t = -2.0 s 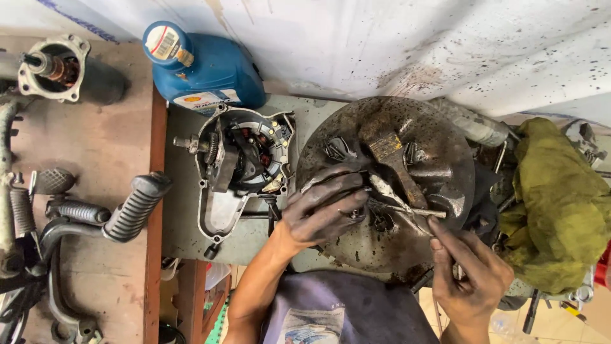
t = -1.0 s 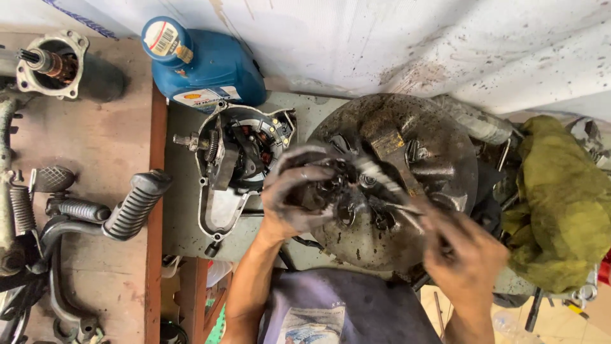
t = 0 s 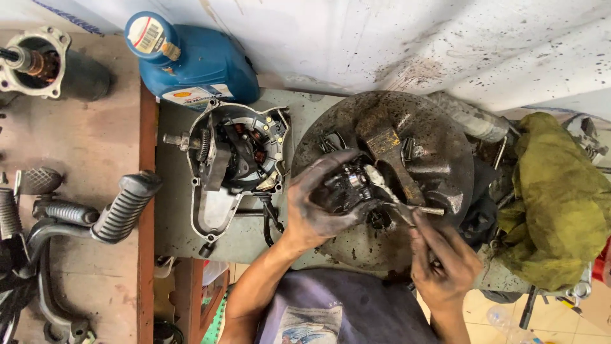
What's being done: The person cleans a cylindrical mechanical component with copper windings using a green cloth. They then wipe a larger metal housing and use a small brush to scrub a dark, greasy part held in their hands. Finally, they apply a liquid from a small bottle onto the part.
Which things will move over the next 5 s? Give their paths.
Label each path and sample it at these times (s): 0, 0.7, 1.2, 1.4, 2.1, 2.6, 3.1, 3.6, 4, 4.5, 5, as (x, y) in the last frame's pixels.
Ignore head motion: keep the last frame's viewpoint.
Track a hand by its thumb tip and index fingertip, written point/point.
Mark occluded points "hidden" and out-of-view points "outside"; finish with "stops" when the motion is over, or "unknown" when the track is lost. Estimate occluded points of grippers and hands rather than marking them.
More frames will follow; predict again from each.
small grimy scrubbing toothbrush: (401, 205) (401, 204) (401, 202) (410, 187) (412, 186) (415, 188) (418, 191) (384, 207) (394, 206) (384, 206) (392, 193)
small dark greasy metal housing: (344, 188) (341, 185) (341, 185) (343, 179) (350, 172) (364, 173) (361, 173) (364, 171) (368, 177) (368, 178) (363, 175)
left hand: (364, 212)/(351, 155) (362, 207)/(349, 158) (356, 209)/(353, 157) (360, 206)/(355, 152) (344, 180)/(349, 173) (352, 185)/(361, 178) (347, 172)/(363, 166) (348, 178)/(363, 140) (350, 190)/(361, 152) (348, 187)/(359, 152) (342, 184)/(358, 140)
right hand: (417, 228)/(422, 214) (417, 226)/(420, 214) (420, 222)/(424, 208) (426, 219)/(431, 204) (427, 221)/(429, 209) (430, 221)/(432, 208) (430, 218)/(435, 202) (404, 228)/(409, 211) (415, 228)/(420, 213) (405, 229)/(408, 216) (418, 218)/(424, 205)

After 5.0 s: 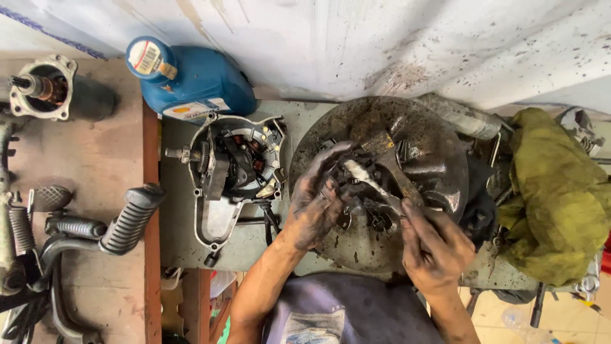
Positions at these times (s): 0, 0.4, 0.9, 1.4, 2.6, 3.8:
small grimy scrubbing toothbrush: (386, 195) (397, 195) (395, 205) (386, 210) (397, 214) (398, 231)
small dark greasy metal housing: (353, 178) (346, 171) (343, 165) (349, 180) (343, 194) (345, 195)
left hand: (332, 186)/(348, 144) (320, 177)/(345, 140) (322, 176)/(337, 140) (343, 203)/(346, 150) (360, 209)/(339, 172) (353, 227)/(334, 178)
right hand: (412, 218)/(416, 205) (418, 222)/(420, 209) (412, 228)/(414, 216) (406, 225)/(408, 216) (414, 243)/(418, 226) (422, 247)/(425, 235)

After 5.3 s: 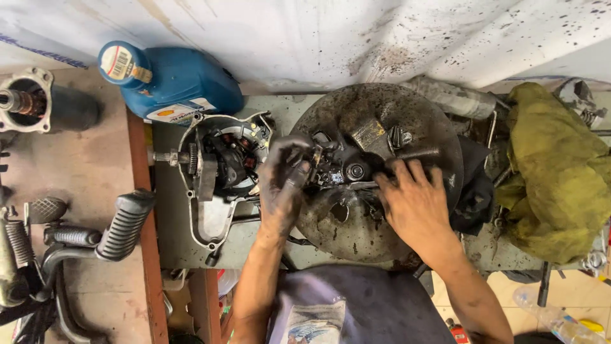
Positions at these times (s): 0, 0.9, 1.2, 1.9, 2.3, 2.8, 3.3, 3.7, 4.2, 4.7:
small grimy scrubbing toothbrush: hidden (398, 202) (374, 209) (368, 212) (377, 205) (378, 208) (387, 192) (392, 197) (402, 196) (404, 202)
small dark greasy metal housing: (307, 164) (330, 169) (332, 171) (323, 175) (332, 174) (320, 165) (328, 171) (329, 175) (337, 170) (335, 165)
left hand: (306, 166)/(305, 153) (333, 163)/(339, 147) (336, 159)/(341, 146) (327, 157)/(331, 144) (334, 159)/(332, 152) (319, 150)/(322, 140) (309, 151)/(341, 145) (318, 162)/(344, 152) (325, 172)/(340, 153) (311, 165)/(330, 144)
right hand: (385, 198)/(382, 173) (414, 216)/(417, 198) (396, 224)/(395, 211) (389, 228)/(391, 240) (396, 221)/(394, 208) (404, 225)/(401, 210) (405, 212)/(407, 197) (415, 217)/(416, 202) (432, 221)/(429, 209) (432, 221)/(431, 206)

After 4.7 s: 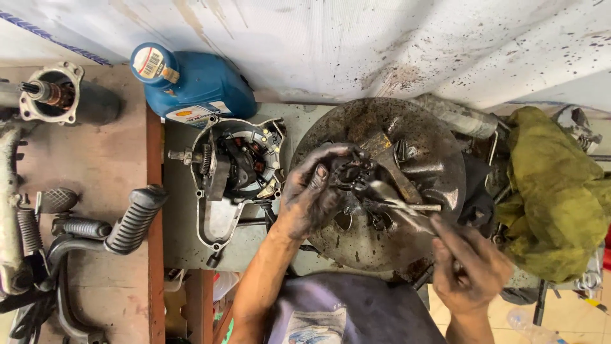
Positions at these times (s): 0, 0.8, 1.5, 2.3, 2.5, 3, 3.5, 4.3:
small grimy scrubbing toothbrush: (412, 214) (450, 189) (448, 167) (427, 184) (478, 221) (457, 208) (426, 215) (434, 217)
small dark greasy metal housing: (349, 174) (350, 177) (372, 221) (372, 222) (376, 225) (376, 222) (369, 225) (368, 222)
left hand: (326, 172)/(345, 153) (332, 161)/(355, 140) (384, 245)/(371, 199) (388, 252)/(353, 202) (386, 252)/(360, 203) (380, 250)/(380, 199) (380, 248)/(385, 205) (387, 253)/(393, 203)
right hand: (439, 234)/(440, 220) (469, 221)/(470, 204) (405, 210)/(396, 201) (403, 206)/(395, 202) (408, 232)/(415, 212) (405, 213)/(411, 206) (406, 227)/(419, 217) (402, 218)/(442, 219)

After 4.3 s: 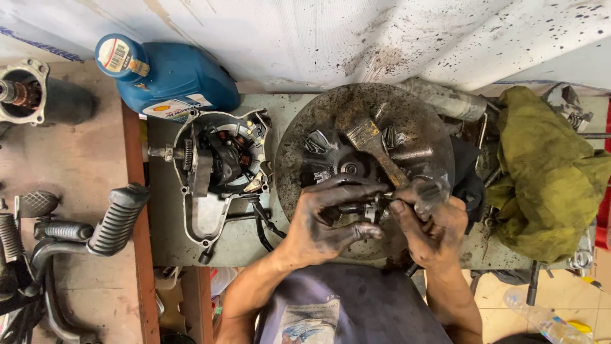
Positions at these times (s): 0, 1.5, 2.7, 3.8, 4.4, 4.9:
small grimy scrubbing toothbrush: (426, 203) (481, 226) (441, 182) (435, 173) (442, 152) (463, 148)
small dark greasy metal housing: (359, 211) (376, 237) (375, 217) (348, 152) (344, 167) (345, 147)
left hand: (378, 242)/(383, 191) (364, 238)/(375, 203) (372, 247)/(372, 193) (364, 185)/(369, 114) (338, 203)/(374, 122) (350, 188)/(363, 109)
right hand: (394, 205)/(433, 204) (396, 219)/(392, 212) (383, 213)/(389, 200) (472, 193)/(474, 168) (474, 159)/(482, 127) (495, 159)/(497, 126)

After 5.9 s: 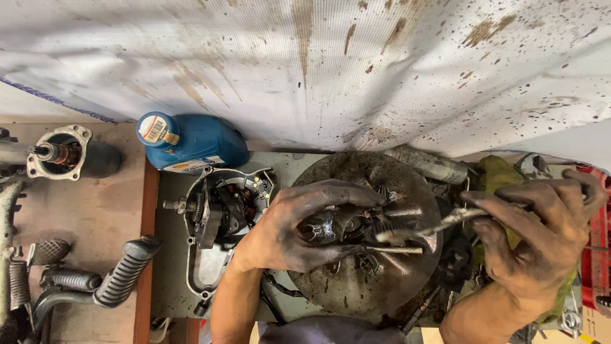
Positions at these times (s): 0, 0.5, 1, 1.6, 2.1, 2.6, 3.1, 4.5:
small grimy scrubbing toothbrush: (445, 222) (435, 212) (455, 209) (451, 208) (462, 223) (450, 205) (456, 192) (464, 208)
small dark greasy metal housing: (346, 225) (351, 205) (352, 217) (346, 223) (339, 226) (343, 217) (337, 216) (354, 212)
left hand: (348, 254)/(365, 202) (353, 232)/(363, 181) (341, 251)/(370, 196) (341, 260)/(371, 221) (343, 259)/(355, 210) (355, 249)/(353, 190) (350, 254)/(364, 194) (363, 243)/(352, 164)
right hand: (469, 219)/(480, 195) (467, 214)/(477, 190) (481, 214)/(488, 188) (469, 223)/(481, 195) (491, 239)/(502, 201) (478, 216)/(491, 194) (473, 209)/(484, 184) (490, 208)/(505, 189)

